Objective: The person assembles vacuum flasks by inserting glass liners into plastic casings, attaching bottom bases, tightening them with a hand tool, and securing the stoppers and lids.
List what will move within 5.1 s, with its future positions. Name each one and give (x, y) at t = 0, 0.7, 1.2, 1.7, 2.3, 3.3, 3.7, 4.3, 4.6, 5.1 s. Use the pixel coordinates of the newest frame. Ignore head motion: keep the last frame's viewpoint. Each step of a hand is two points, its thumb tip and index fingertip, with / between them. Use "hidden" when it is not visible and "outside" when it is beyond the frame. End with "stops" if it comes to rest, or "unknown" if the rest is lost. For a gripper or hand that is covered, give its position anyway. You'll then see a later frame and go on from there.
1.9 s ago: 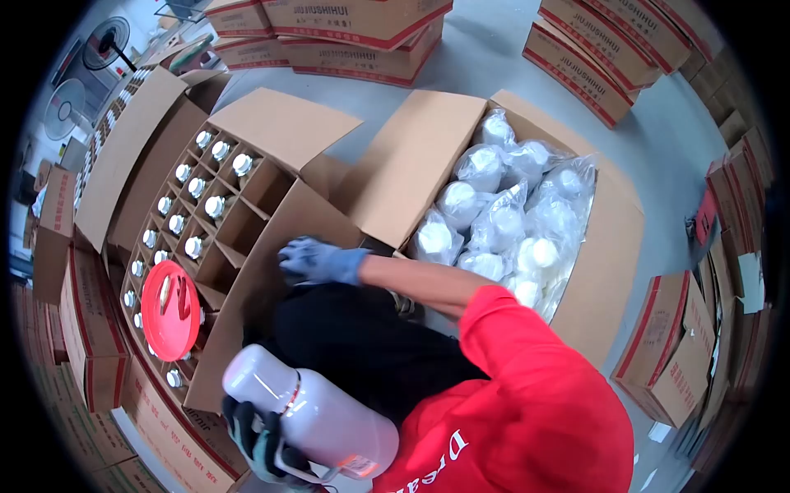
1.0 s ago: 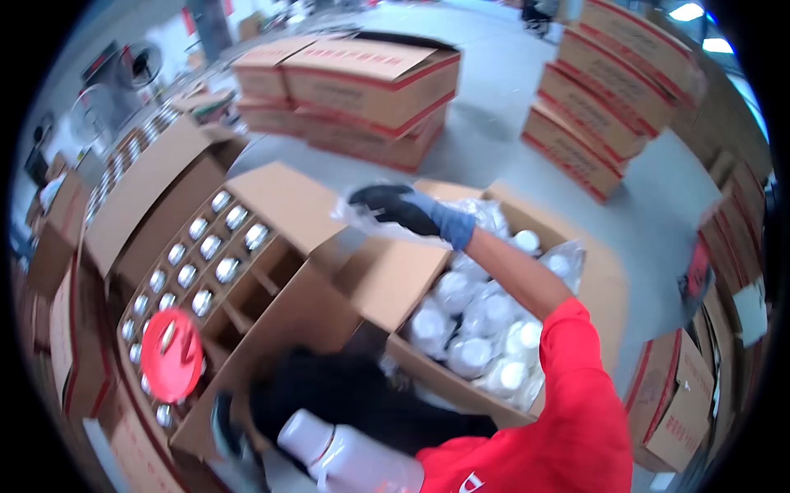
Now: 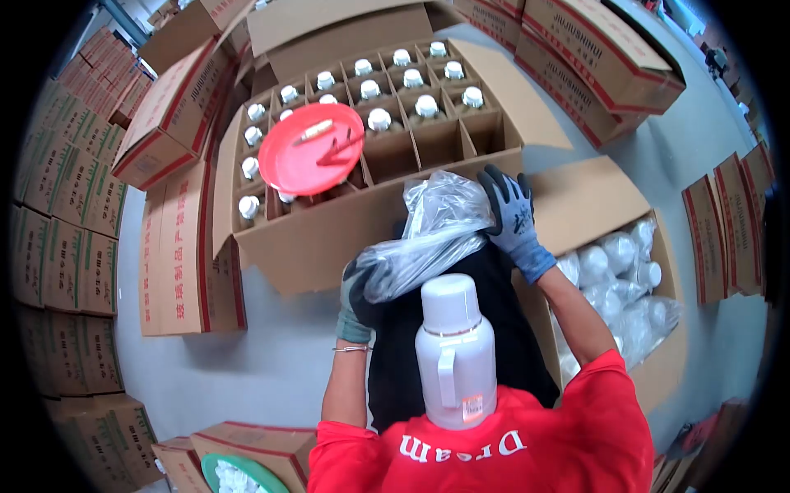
white vacuum flask: (456, 355) (461, 363) (478, 363) (632, 326) (620, 288) (628, 289) stops
clear plastic bag: (430, 237) (468, 367) (504, 358) (639, 332) (621, 289) stops
white vacuum flask: (643, 276) (643, 276) (643, 276) (643, 276) (643, 276) (636, 283) (634, 281) (657, 255) (626, 194) (477, 360)
white flask cup lid: (652, 274) (652, 274) (652, 274) (652, 274) (652, 274) (642, 279) (641, 278) (657, 241) (650, 206) hidden
left hand: (387, 280)/(380, 257) (459, 458)/(482, 432) (521, 459)/(546, 443) (542, 424)/(565, 399) (434, 260)/(419, 232) (389, 259)/(381, 255) (366, 247)/(358, 243) (440, 218)/(433, 204) (531, 213)/(533, 194) (444, 304)/(459, 285)
right hand: (478, 217)/(484, 173) (523, 404)/(520, 363) (519, 340)/(531, 313) (662, 334)/(676, 318) (614, 307)/(622, 303) (644, 289)/(647, 288) (639, 293)/(650, 287) (669, 276)/(675, 269) (648, 255)/(662, 222) (498, 342)/(500, 290)

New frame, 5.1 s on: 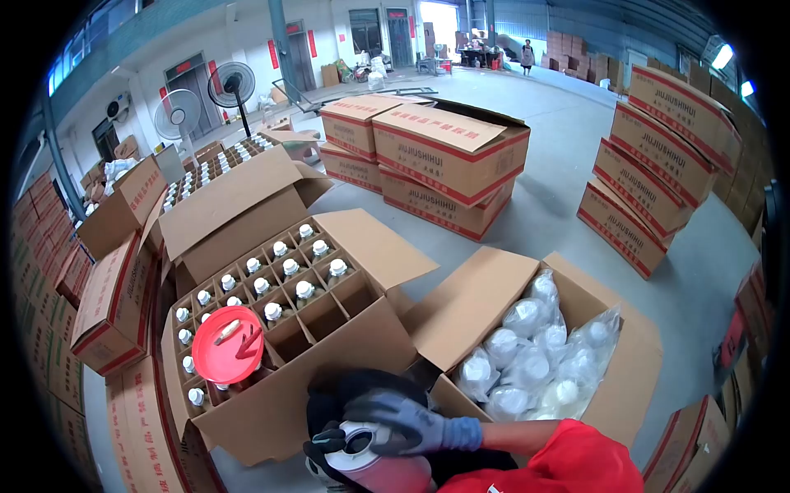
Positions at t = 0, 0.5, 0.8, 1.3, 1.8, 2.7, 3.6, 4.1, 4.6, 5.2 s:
white vacuum flask: (385, 466) (372, 469) (376, 468) (372, 469) (369, 455) (369, 455) (338, 437) (346, 445) (370, 456) (331, 488)
round white flask base: (355, 444) (352, 436) (370, 439) (346, 428) (341, 421) (285, 370) (313, 335) stops
silver glass liner with white stopper: (337, 271) (337, 271) (337, 271) (337, 271) (337, 271) (337, 271) (337, 273) (305, 335) (317, 429) hidden
white flask cup lid: hidden hidden hidden outside outside outside outside outside (426, 483) (362, 487)
left hand: (334, 434)/(346, 420) (313, 450)/(326, 441) (310, 450)/(324, 445) (318, 429)/(329, 424) (268, 462)/(290, 456) (272, 387)/(287, 374) (330, 403)/(341, 386) (277, 366)/(271, 343) (317, 446)/(295, 409) (391, 479)/(371, 442)
right hand: (373, 447)/(351, 414) (367, 453)/(353, 447) (378, 418)/(369, 408) (350, 447)/(337, 425) (391, 390)/(384, 374) (299, 378)/(270, 353) (335, 280)/(333, 260) (340, 343)/(340, 307) (402, 433)/(395, 405) outside

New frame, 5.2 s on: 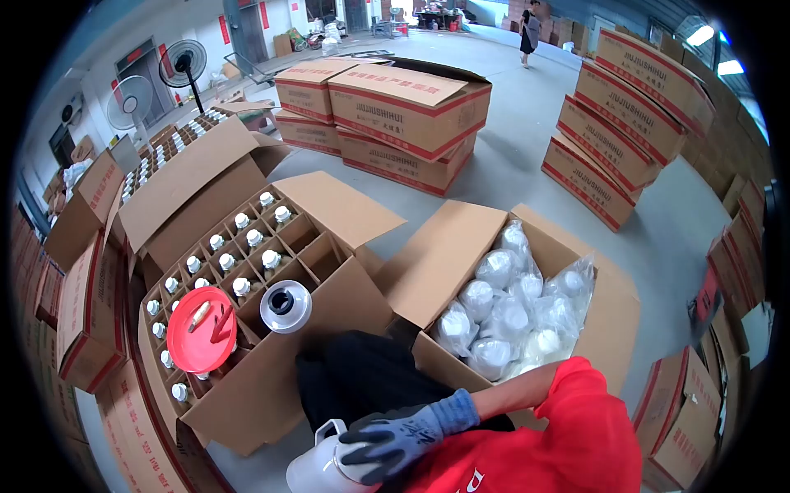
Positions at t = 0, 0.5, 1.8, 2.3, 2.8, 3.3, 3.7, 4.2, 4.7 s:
white vacuum flask: (331, 468) (330, 468) (327, 464) (332, 466) (311, 454) (302, 447) (355, 431) stops
round white flask base: (285, 306) (285, 306) (285, 306) (285, 306) (285, 306) (285, 306) (283, 308) (287, 333) (267, 353)
silver glass liner with white stopper: hidden hidden (363, 444) hidden hidden hidden hidden (341, 416) (341, 416)
white flask cup lid: (360, 461) (355, 453) (417, 456) (334, 404) (325, 414) (377, 427) (397, 465) stops
left hand: (389, 449)/(361, 412) (356, 445)/(327, 416) (332, 479)/(312, 464) (336, 481)/(318, 469) (332, 477)/(317, 465) (282, 464)/(272, 449) (347, 397)/(340, 394) (298, 365)/(266, 332) (242, 370)/(268, 353)
right hand: (391, 465)/(364, 476) (371, 479)/(320, 431) (409, 453)/(377, 452) (350, 435)/(318, 419) (329, 425)/(304, 396) (384, 447)/(361, 415) (285, 309)/(265, 304) (274, 313)/(263, 332) (275, 372)/(256, 326)

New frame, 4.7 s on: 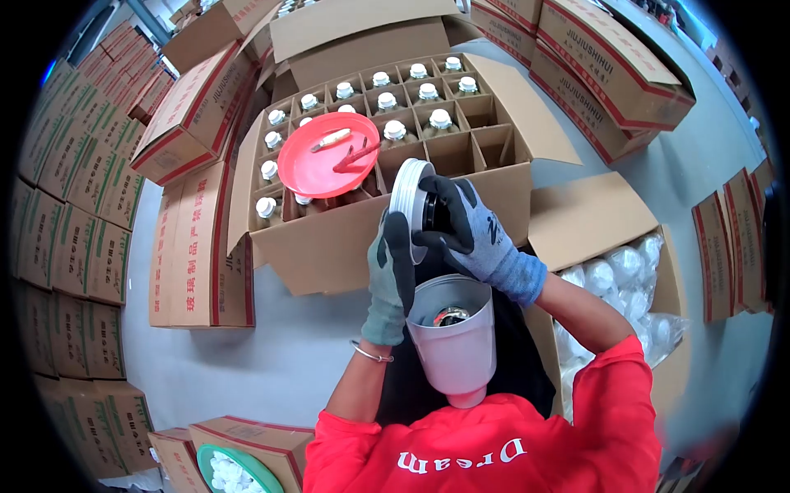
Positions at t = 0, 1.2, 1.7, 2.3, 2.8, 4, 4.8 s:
white vacuum flask: (454, 341) (460, 349) (456, 354) (498, 380) (486, 391) (492, 368) (425, 277)
round white flask base: (413, 210) (454, 307) (449, 316) (541, 373) (549, 381) (555, 364) (508, 257)
white flask cup lid: (467, 396) (468, 393) (467, 396) (438, 401) (419, 404) hidden (343, 303)
left hand: (386, 215)/(417, 209) (447, 328)/(449, 286) (433, 317)/(422, 287) (467, 355)/(452, 317) (463, 358)/(459, 353) (452, 342)/(456, 324) (411, 320)/(431, 298)
right hand: (421, 236)/(431, 174) (447, 282)/(430, 263) (429, 293)/(430, 283) (543, 362)/(540, 323) (544, 394)/(543, 329) (543, 347)/(544, 292) (490, 209)/(448, 225)

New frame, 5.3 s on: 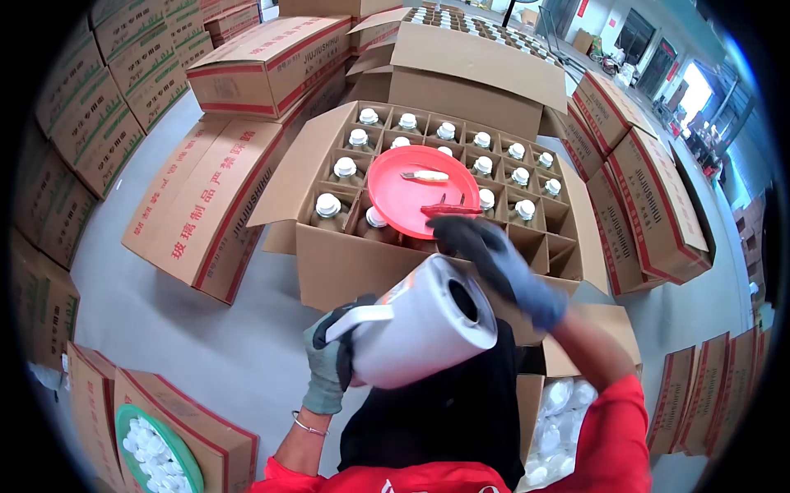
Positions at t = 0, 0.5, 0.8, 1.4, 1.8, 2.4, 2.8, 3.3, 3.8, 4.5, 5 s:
white vacuum flask: (413, 327) (404, 366) (417, 373) (442, 355) (417, 359) (434, 340) (494, 422) (468, 441) (471, 437) stops
round white flask base: (462, 302) (423, 340) (457, 362) (509, 354) (457, 343) (499, 364) hidden hidden hidden hidden hidden
white flask cup lid: hidden hidden hidden hidden hidden hidden (533, 365) (485, 390) (493, 392) (493, 392) (497, 401)
red-handled pliers: (449, 210) (458, 239) (499, 377) (525, 337) (503, 371) (505, 201) (458, 219) stops
clear plastic bag: (565, 396) (565, 396) (565, 396) (565, 396) (565, 396) (565, 396) (565, 396) (550, 396) (633, 302) (519, 313) (483, 438)
left hand: (356, 323)/(367, 309) (370, 344)/(381, 336) (391, 343)/(403, 343) (388, 351)/(397, 334) (385, 332)/(396, 334) (399, 304)/(414, 290) (532, 411)/(523, 380) (450, 446)/(476, 408) (554, 379)/(587, 308) (482, 316)/(487, 296) outside/(430, 482)
right hand: (451, 254)/(438, 227) (465, 257)/(447, 238) (517, 384)/(494, 372) (526, 340)/(511, 339) (526, 373)/(502, 366) (516, 217)/(513, 200) (542, 346)/(551, 330) (548, 406)/(556, 404) (653, 221)/(642, 213) (539, 314)/(548, 299) (499, 462)/(504, 450)

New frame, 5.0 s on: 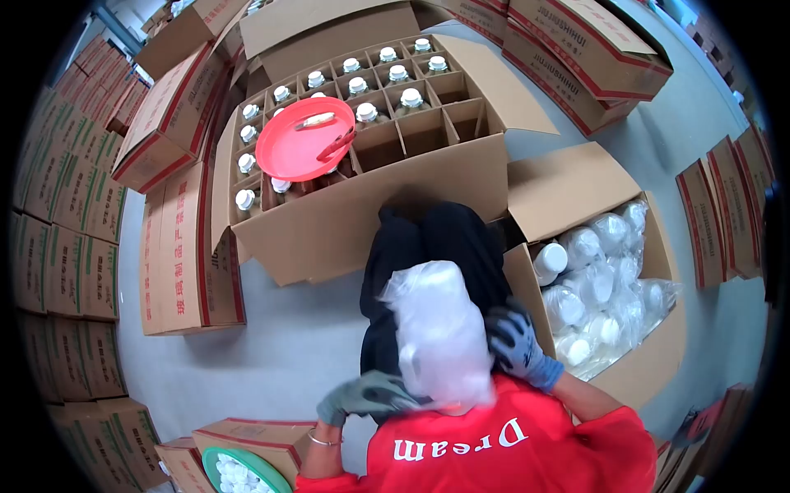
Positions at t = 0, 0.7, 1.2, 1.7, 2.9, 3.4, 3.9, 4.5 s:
white vacuum flask: (441, 339) (526, 324) (660, 251) (645, 270) (647, 261) stops
white flask cup lid: (432, 288) (530, 267) (675, 234) (654, 267) (652, 257) stops
clear plastic bag: (438, 333) (539, 329) (659, 252) (644, 271) (647, 263) stops
white vacuum flask: (548, 261) (548, 261) (548, 261) (548, 261) (547, 274) (560, 243) (454, 329) (462, 313)
left hand: (399, 413)/(414, 397) (527, 438)/(550, 405) (493, 316)/(497, 305) (468, 303)/(480, 305) (486, 325)/(498, 313) (460, 218)/(470, 192) (394, 263)/(415, 259) (372, 302)/(401, 287)
right hand: (495, 354)/(488, 339) (559, 332)/(548, 322) (655, 260)/(659, 260) (634, 273)/(630, 279) (558, 255)/(555, 246) (593, 283)/(612, 256) (448, 321)/(435, 282) (490, 286)/(480, 271)

